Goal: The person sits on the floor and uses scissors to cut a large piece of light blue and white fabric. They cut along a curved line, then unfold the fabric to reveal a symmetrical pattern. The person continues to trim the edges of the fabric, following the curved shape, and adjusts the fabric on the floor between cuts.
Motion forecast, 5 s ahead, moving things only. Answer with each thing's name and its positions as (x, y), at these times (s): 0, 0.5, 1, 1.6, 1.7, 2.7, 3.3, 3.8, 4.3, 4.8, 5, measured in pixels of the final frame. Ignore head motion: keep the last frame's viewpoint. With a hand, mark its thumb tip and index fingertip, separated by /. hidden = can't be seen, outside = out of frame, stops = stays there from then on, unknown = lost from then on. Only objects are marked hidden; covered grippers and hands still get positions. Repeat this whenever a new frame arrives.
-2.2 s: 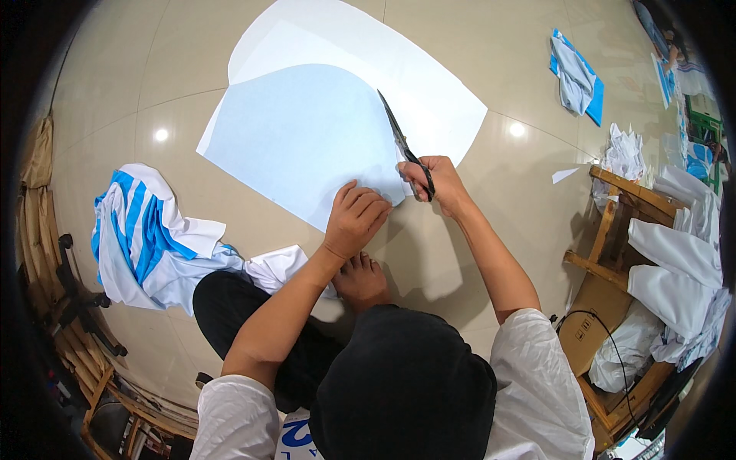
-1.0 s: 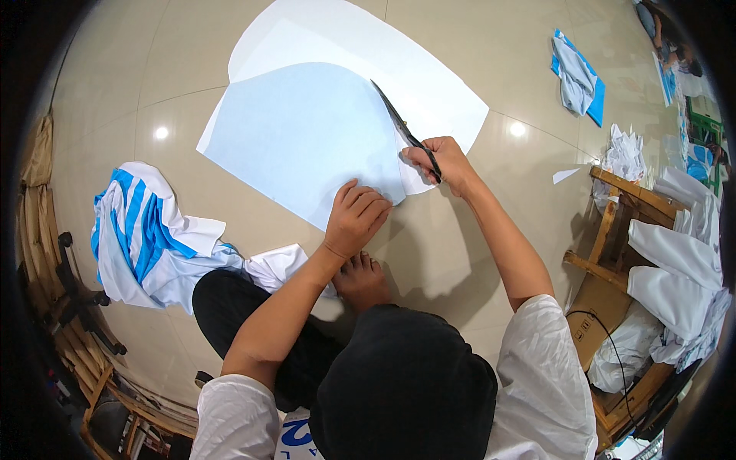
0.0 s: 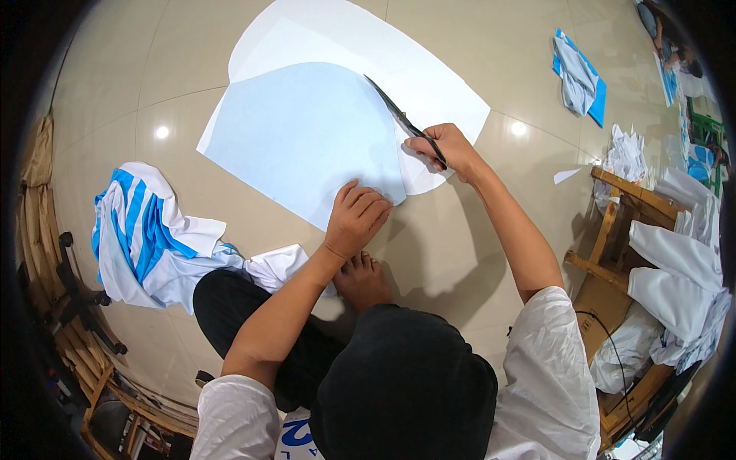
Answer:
black scissors: (407, 122) (407, 119) (430, 132) (458, 100) (459, 102) (429, 207) (407, 210) (398, 196) (399, 179) stops
light blue fabric piece: (306, 139) (305, 139) (306, 140) (298, 144) (298, 144) (304, 155) stops
white fabric piece: (399, 67) (399, 67) (399, 67) (398, 74) (398, 75) (413, 113) stops
left hand: (389, 210)/(387, 205) (387, 211)/(386, 206) (387, 210)/(386, 206) (371, 220)/(373, 215) (370, 221)/(372, 215) (353, 229)/(351, 214) (370, 196)/(369, 187) stops
right hand: (406, 144)/(428, 154) (413, 144)/(430, 150) (436, 157)/(455, 164) (449, 128)/(474, 127) (449, 130)/(474, 129) (420, 232)/(428, 240) (400, 235)/(409, 249) (393, 218)/(405, 234) (394, 199)/(408, 215) stops

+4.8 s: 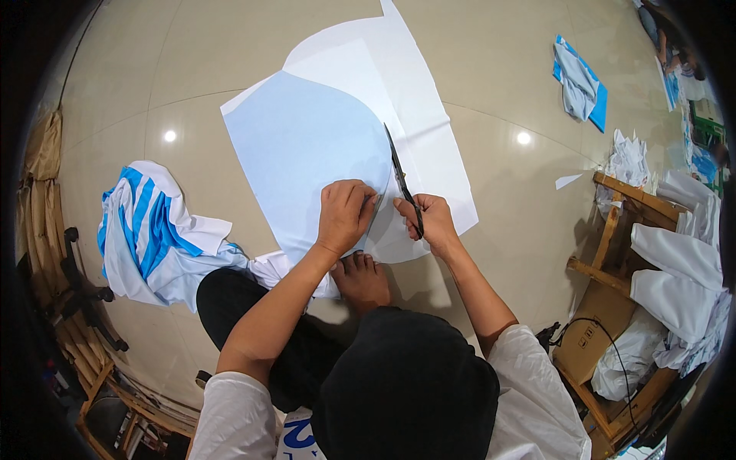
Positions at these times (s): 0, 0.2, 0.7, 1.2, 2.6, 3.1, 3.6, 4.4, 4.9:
black scissors: (401, 179) (402, 180) (404, 180) (404, 174) (407, 161) (403, 151) (405, 147) (399, 134) (401, 132)
right hand: (396, 201)/(411, 218) (395, 201)/(411, 218) (401, 204)/(412, 218) (401, 198)/(418, 211) (412, 189)/(426, 198) (406, 177)/(423, 186) (412, 175)/(430, 183) (406, 160)/(424, 166) (413, 159)/(432, 163)

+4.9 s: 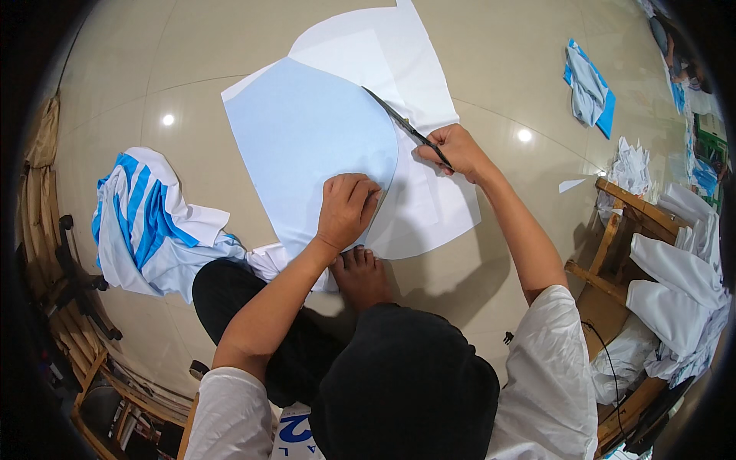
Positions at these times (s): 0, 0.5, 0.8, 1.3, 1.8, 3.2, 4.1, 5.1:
black scissors: (408, 127) (402, 117) (403, 116) (398, 110) (397, 108) (390, 100) (382, 95) (374, 91)
right hand: (419, 155)/(438, 160) (411, 141)/(428, 148) (417, 142)/(435, 146) (411, 134)/(428, 138) (411, 131)/(428, 135) (405, 122)/(424, 123) (396, 116)/(417, 115) (386, 110)/(407, 110)

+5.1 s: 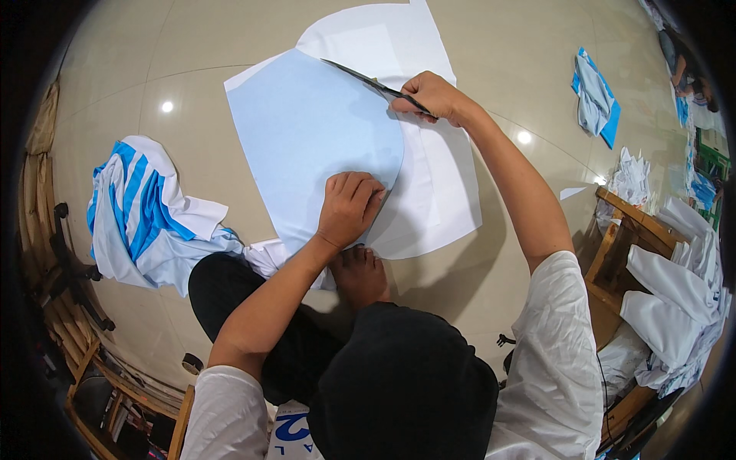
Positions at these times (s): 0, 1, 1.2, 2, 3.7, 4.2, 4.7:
black scissors: (382, 87) (371, 82) (371, 82) (360, 79) (347, 77) (406, 49) (524, 198)
white fabric piece: (434, 133) (434, 133) (434, 133) (434, 133) (434, 133) (438, 131) (486, 233)
right hand: (393, 108)/(415, 109) (383, 103)/(406, 102) (383, 104)/(406, 103) (370, 101)/(396, 100) (355, 98)/(375, 100) (402, 69)/(425, 80) (510, 208)/(515, 221)

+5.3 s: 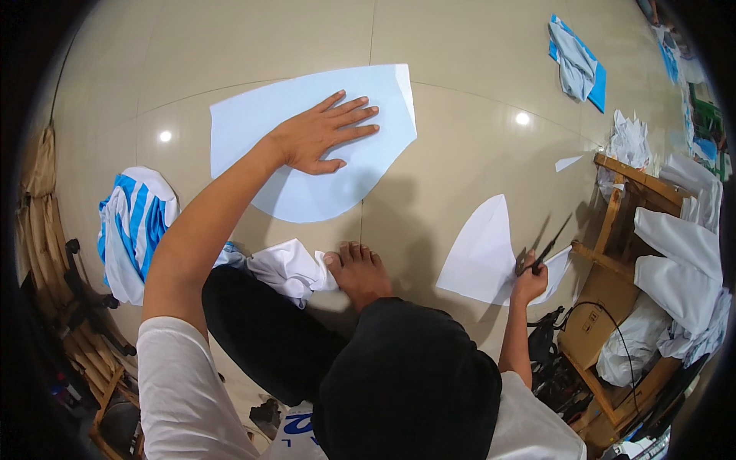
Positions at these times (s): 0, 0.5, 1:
black scissors: (545, 252) (447, 200) (422, 205)
left hand: (344, 160)/(376, 120) (388, 166)/(386, 154) (389, 161)/(385, 156)
right hand: (533, 252)/(530, 270) (434, 217)/(440, 234) (416, 227)/(423, 243)

